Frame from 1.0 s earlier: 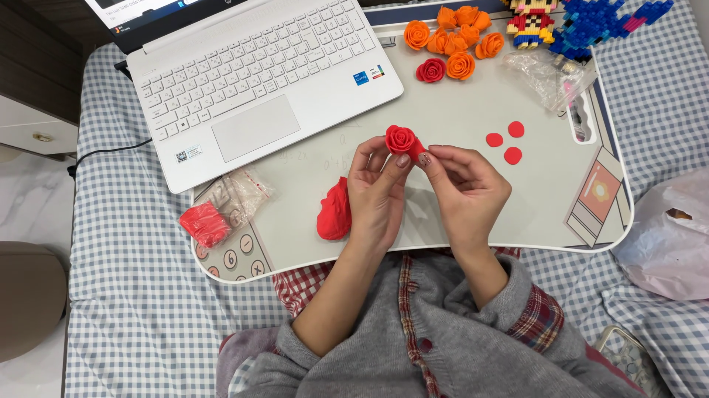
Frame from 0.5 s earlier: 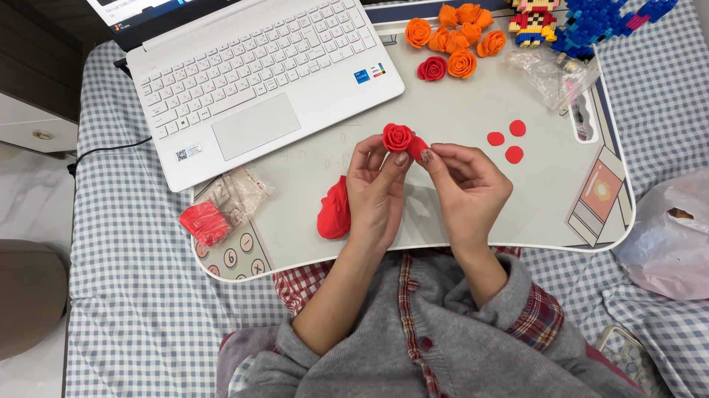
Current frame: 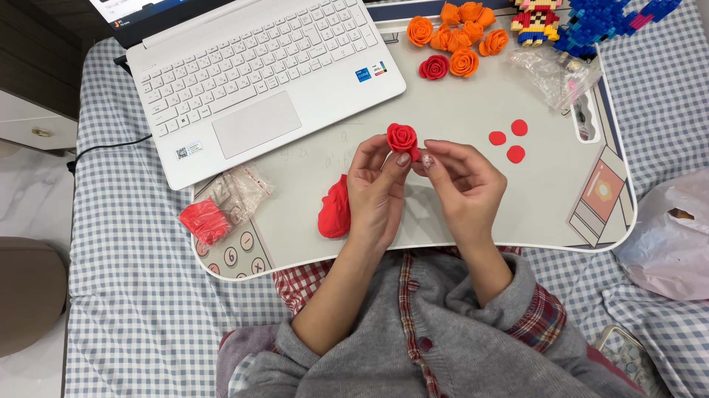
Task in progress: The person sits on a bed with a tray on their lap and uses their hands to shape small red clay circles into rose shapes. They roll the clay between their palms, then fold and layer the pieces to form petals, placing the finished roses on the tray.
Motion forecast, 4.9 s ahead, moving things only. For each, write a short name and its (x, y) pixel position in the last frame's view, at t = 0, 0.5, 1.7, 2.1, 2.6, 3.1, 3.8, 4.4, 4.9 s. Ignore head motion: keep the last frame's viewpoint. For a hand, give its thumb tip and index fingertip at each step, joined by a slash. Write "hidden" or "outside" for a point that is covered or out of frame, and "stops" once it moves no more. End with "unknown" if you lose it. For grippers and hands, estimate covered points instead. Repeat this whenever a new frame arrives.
red clay rose: (402, 138) (407, 142) (418, 154) (419, 158) (420, 154) (451, 155) (469, 140) (493, 67) (491, 64)
left hand: (405, 156)/(389, 139) (396, 155)/(392, 141) (408, 166)/(403, 156) (409, 168)/(403, 153) (400, 161)/(408, 144) (426, 156)/(430, 145) (433, 144)/(447, 135) (423, 138)/(439, 132) (426, 146)/(440, 136)
right hand: (426, 158)/(427, 145) (428, 151)/(434, 146) (437, 150)/(442, 153) (440, 147)/(446, 154) (435, 168)/(446, 114) (453, 157)/(455, 109) (482, 140)/(488, 90) (504, 62)/(515, 30) (512, 100)/(508, 85)

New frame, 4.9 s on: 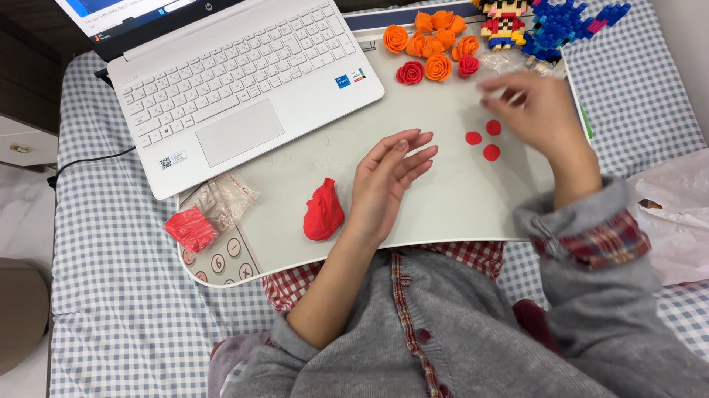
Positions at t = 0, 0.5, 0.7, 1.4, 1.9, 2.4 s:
lump of red clay: (323, 211) (324, 203) (352, 190) (370, 181) (369, 180) (373, 176)
left hand: (404, 145)/(417, 136) (341, 223)/(316, 174) (363, 210)/(348, 159) (392, 179)/(381, 159) (385, 184)/(375, 149) (391, 180)/(373, 149)
right hand: (484, 100)/(480, 86) (376, 166)/(367, 158) (366, 176)/(355, 156) (388, 160)/(385, 156) (383, 164)/(382, 152) (392, 153)/(391, 161)

